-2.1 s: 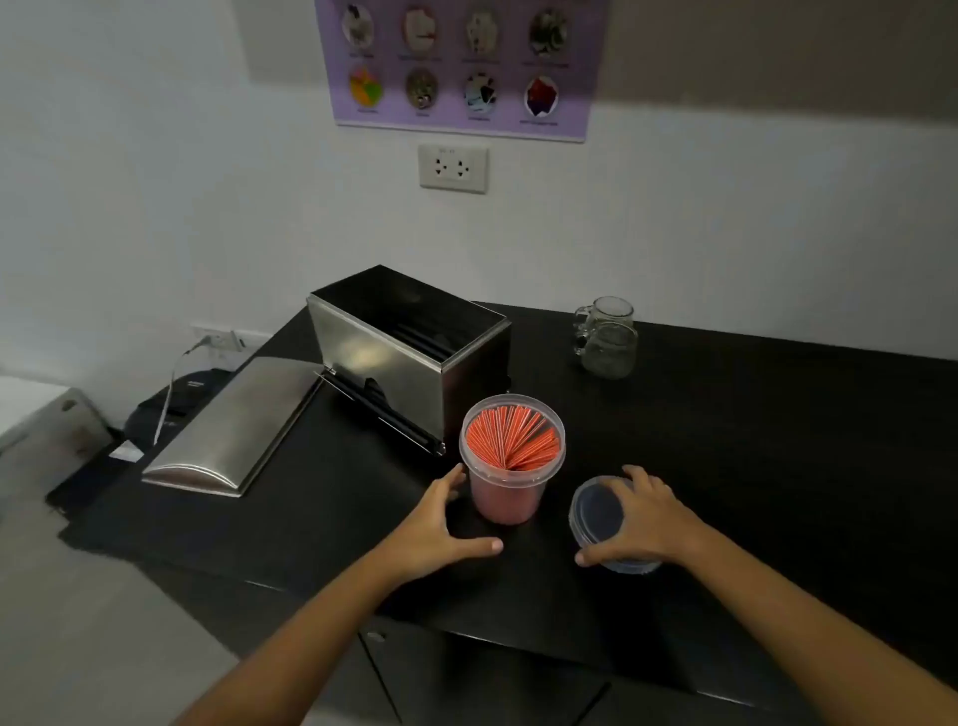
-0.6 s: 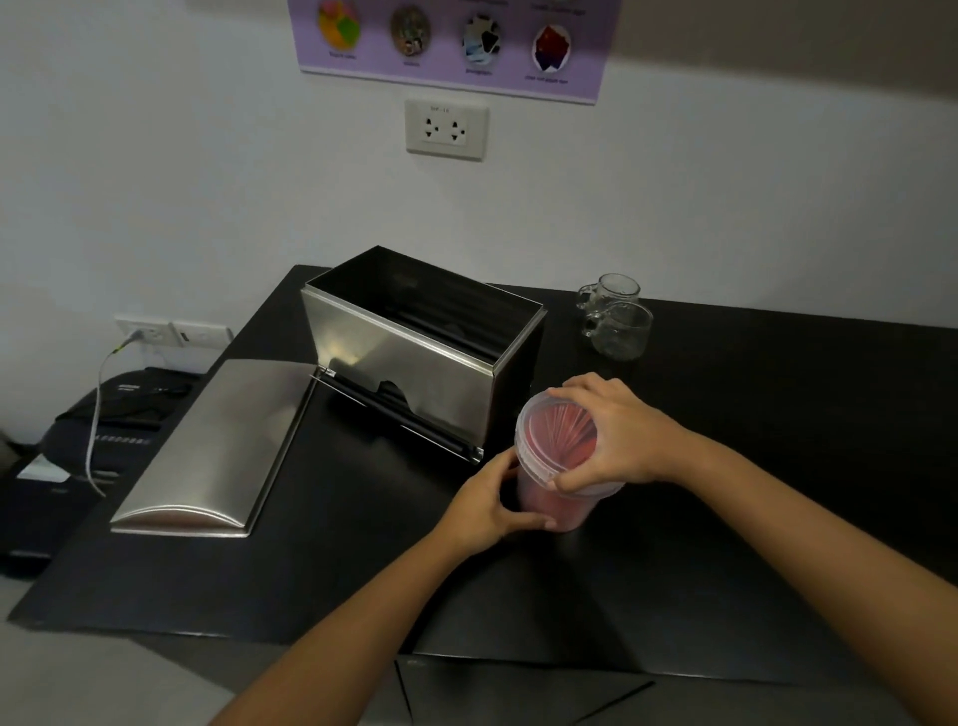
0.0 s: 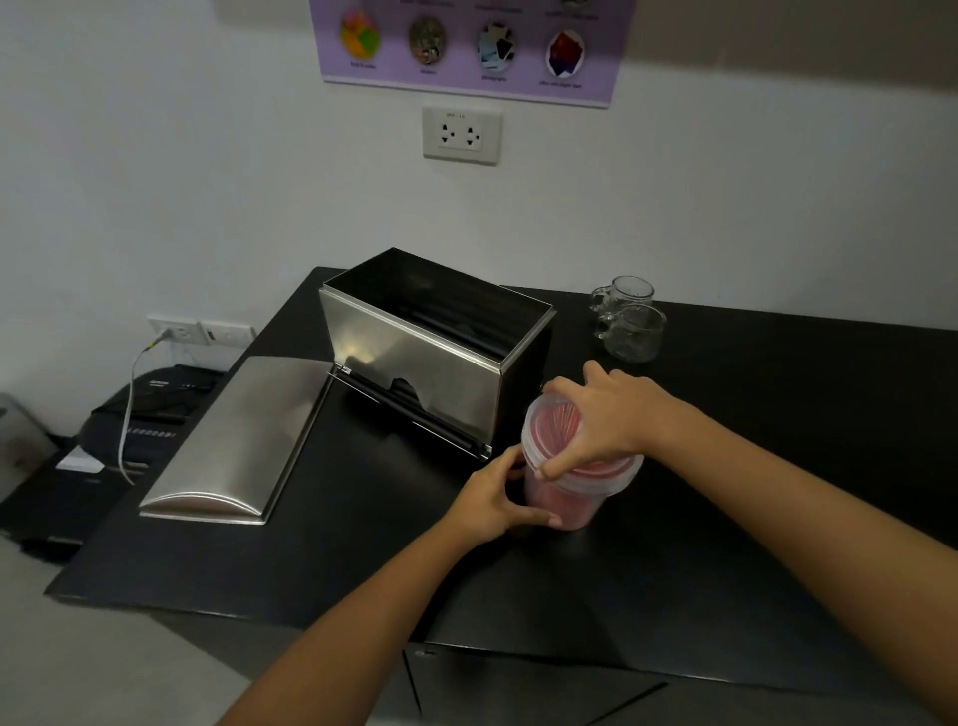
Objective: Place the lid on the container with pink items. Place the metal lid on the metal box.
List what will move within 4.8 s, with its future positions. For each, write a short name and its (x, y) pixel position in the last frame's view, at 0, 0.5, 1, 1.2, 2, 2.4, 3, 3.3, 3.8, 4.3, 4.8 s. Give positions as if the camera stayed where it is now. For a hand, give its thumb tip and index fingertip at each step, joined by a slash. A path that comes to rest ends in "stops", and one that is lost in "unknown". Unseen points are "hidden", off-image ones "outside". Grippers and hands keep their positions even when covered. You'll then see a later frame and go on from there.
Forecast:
curved metal lid: (241, 439) (241, 439) (241, 439) (241, 439) (241, 439) (241, 439) (241, 439) (241, 439) (259, 439) (258, 441) (216, 434)
left hand: (559, 524)/(542, 449) (556, 523)/(541, 444) (558, 521)/(542, 445) (561, 523)/(541, 445) (570, 530)/(549, 461) (531, 531)/(510, 473) (264, 478)/(272, 461) (197, 430)/(199, 409) (238, 422)/(210, 401) (249, 423)/(222, 417) (198, 410)/(173, 397)
right hand: (537, 474)/(539, 385) (581, 483)/(543, 387) (560, 480)/(546, 384) (556, 480)/(551, 379) (534, 469)/(566, 378) (542, 469)/(564, 379) (387, 430)/(387, 384) (292, 411)/(309, 387) (297, 419)/(334, 414) (277, 425)/(318, 417) (220, 416)/(285, 384)

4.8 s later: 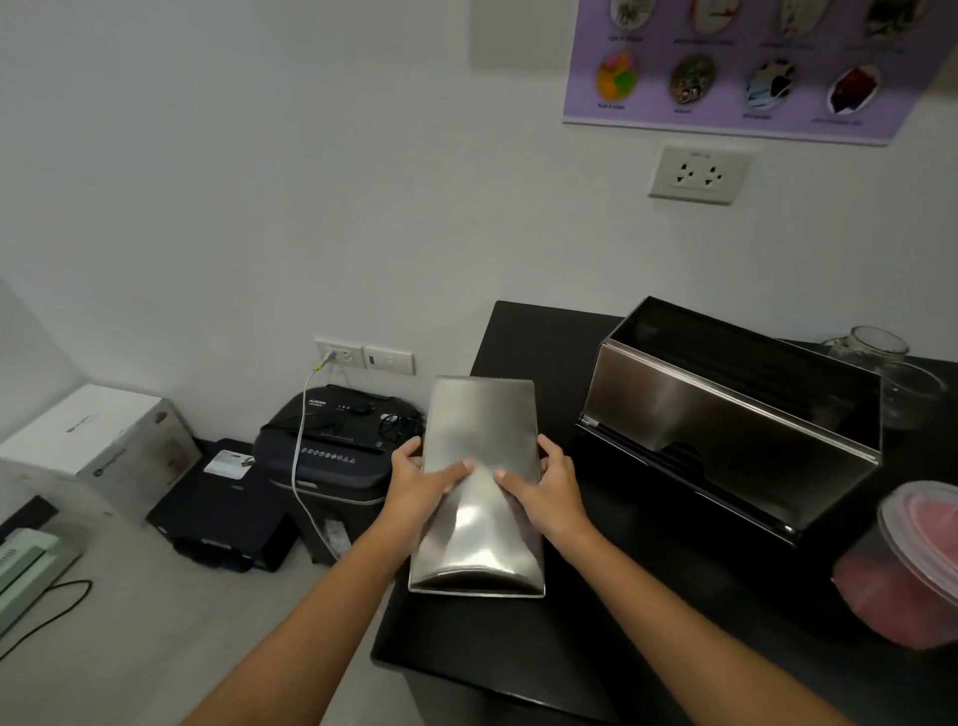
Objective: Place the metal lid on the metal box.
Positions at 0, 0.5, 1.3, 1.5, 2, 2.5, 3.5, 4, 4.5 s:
curved metal lid: (481, 486) (501, 406) (740, 331) (774, 337) (771, 331) (757, 354) (739, 366) (743, 371) (746, 359)
metal dispenser box: (726, 424) (726, 424) (726, 424) (726, 424) (726, 424) (726, 424) (726, 424) (726, 424) (704, 438)
left hand: (471, 463)/(427, 442) (477, 355)/(462, 368) (632, 262)/(637, 273) (609, 250)/(622, 262) (655, 265)/(655, 270) (670, 277)/(659, 272) (654, 294)/(642, 287) (653, 297)/(644, 287) (636, 323)/(626, 312)
right hand: (493, 471)/(537, 435) (533, 390)/(566, 360) (832, 340)/(826, 333) (914, 323)/(847, 321) (895, 307)/(882, 318) (874, 341)/(867, 361) (848, 352)/(856, 380) (848, 359)/(847, 384) (859, 397)/(857, 402)

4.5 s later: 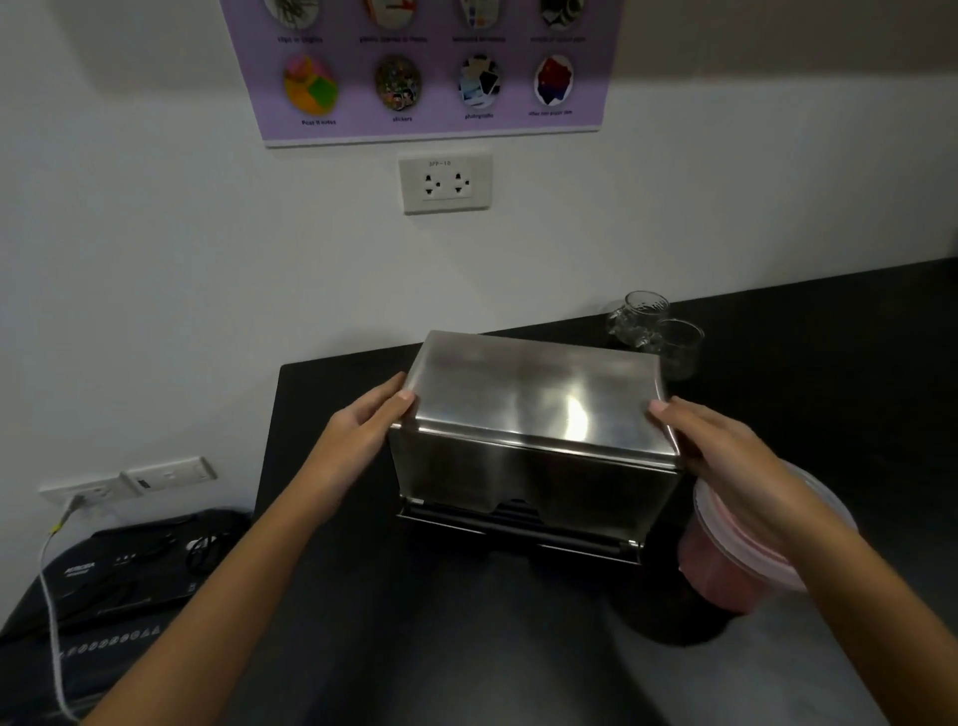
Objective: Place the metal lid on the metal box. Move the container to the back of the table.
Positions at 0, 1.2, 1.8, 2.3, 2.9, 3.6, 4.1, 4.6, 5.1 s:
clear round plastic lid: (771, 527) (771, 527) (771, 527) (771, 527) (771, 527) (771, 527) (783, 515) (780, 476) (743, 418)
clear container of pink sticks: (744, 557) (744, 557) (744, 557) (744, 557) (744, 557) (744, 557) (749, 545) (753, 508) (726, 451)
left hand: (411, 393)/(407, 367) (421, 346)/(422, 352) (440, 329)/(448, 358) (439, 328)/(448, 358) (494, 300)/(502, 285) (765, 401)/(793, 384) (753, 531)/(695, 499) (764, 492)/(711, 469) (724, 507)/(717, 501)
right hand: (645, 406)/(646, 395) (661, 368)/(660, 374) (633, 354)/(632, 374) (636, 352)/(631, 372) (698, 359)/(689, 350) (834, 402)/(817, 390) (799, 483)/(765, 479) (793, 470)/(768, 468) (768, 418)/(755, 417)

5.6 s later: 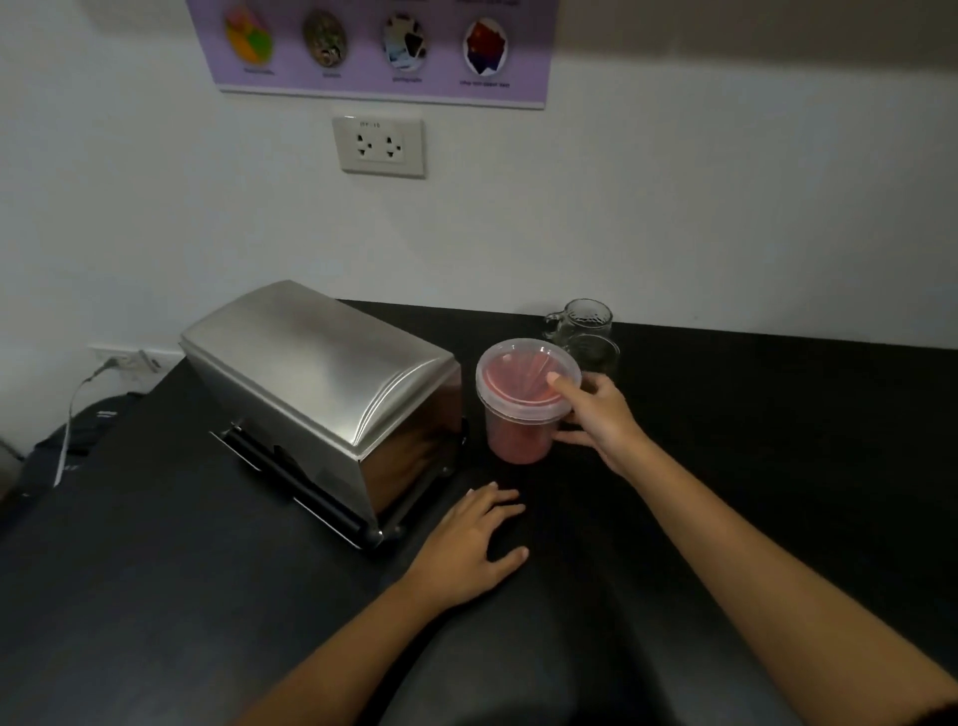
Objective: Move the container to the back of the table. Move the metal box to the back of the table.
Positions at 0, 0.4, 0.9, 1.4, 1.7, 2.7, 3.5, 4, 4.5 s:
clear round plastic lid: (527, 376) (523, 369) (503, 317) (502, 298) stops
clear container of pink sticks: (524, 410) (520, 402) (502, 348) (502, 328) stops
left hand: (530, 542)/(526, 492) (535, 537)/(529, 489) (533, 539)/(527, 493) (532, 539)/(526, 493) (533, 539)/(527, 493) (531, 523)/(534, 489) (238, 330)/(254, 315) (180, 341)/(199, 305) (232, 402)/(238, 301)
right hand: (546, 376)/(570, 374) (531, 408)/(522, 367) (507, 346)/(504, 321) (503, 327)/(506, 302) (504, 325)/(505, 299) (530, 327)/(531, 302) (407, 307)/(413, 280) (306, 430)/(435, 347) (313, 472)/(434, 373)

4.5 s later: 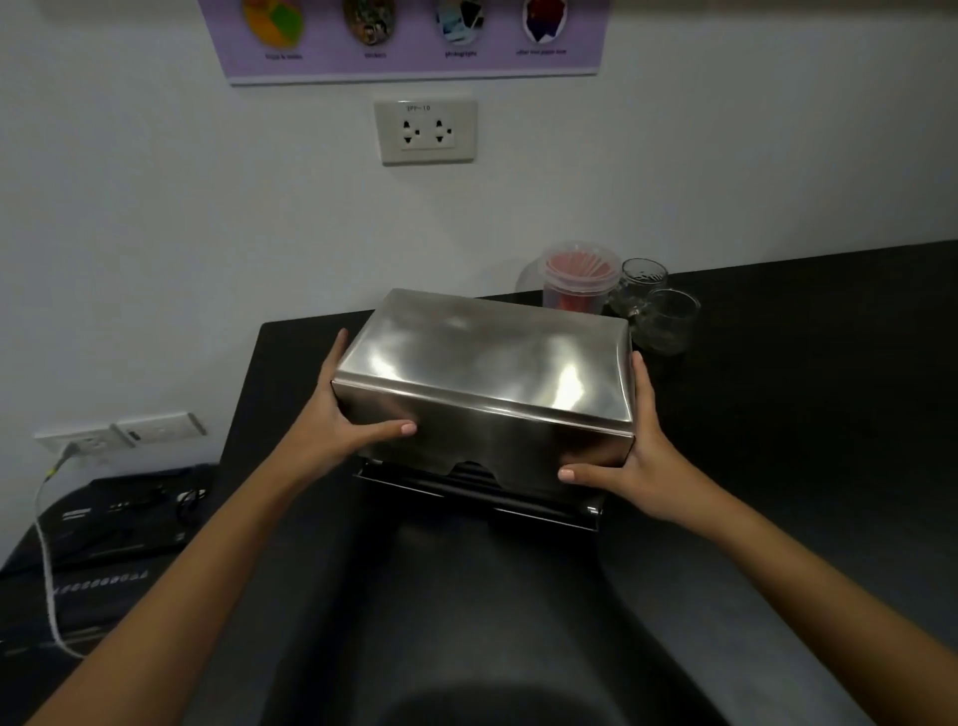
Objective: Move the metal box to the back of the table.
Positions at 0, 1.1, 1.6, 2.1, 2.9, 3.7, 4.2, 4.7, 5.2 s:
curved metal lid: (493, 355) (428, 279) (421, 258) (413, 249) (407, 245) stops
metal dispenser box: (479, 445) (436, 358) (429, 332) (422, 322) (417, 317) stops
left hand: (412, 434)/(349, 324) (378, 352)/(328, 278) (374, 328)/(326, 261) (367, 313)/(320, 251) (356, 312)/(313, 250) (354, 311)/(309, 251) (353, 312)/(306, 260) (348, 310)/(296, 265) (339, 322)/(310, 297)
right hand: (557, 477)/(640, 346) (505, 353)/(532, 260) (494, 326)/(510, 240) (485, 315)/(508, 233) (477, 311)/(501, 231) (475, 311)/(499, 233) (471, 313)/(493, 233) (474, 309)/(495, 235) (490, 295)/(494, 256)

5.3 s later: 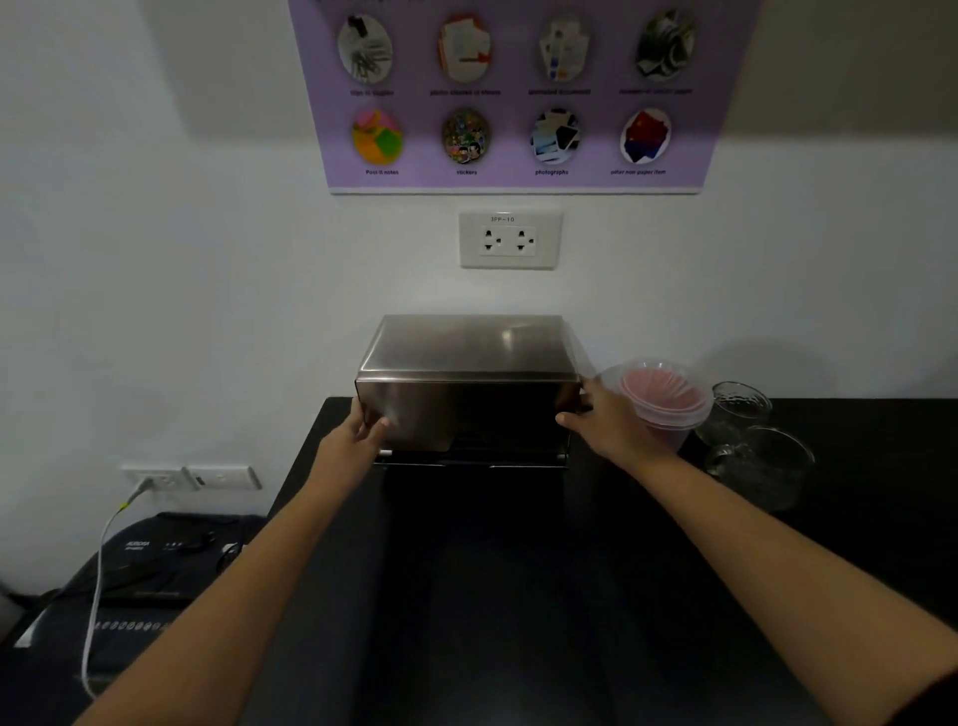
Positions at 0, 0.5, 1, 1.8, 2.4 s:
clear round plastic lid: (662, 391) (662, 391) (661, 391) (651, 390) (637, 384)
clear container of pink sticks: (659, 419) (659, 419) (653, 424) (644, 422) (631, 417)
left hand: (388, 418)/(366, 385) (392, 430)/(369, 395) (484, 541)/(469, 516) (496, 569)/(448, 514) (495, 570)/(448, 515)
right hand: (556, 415)/(561, 386) (560, 415)/(562, 389) (664, 383)/(675, 360) (654, 429)/(663, 389) (635, 425)/(658, 378)

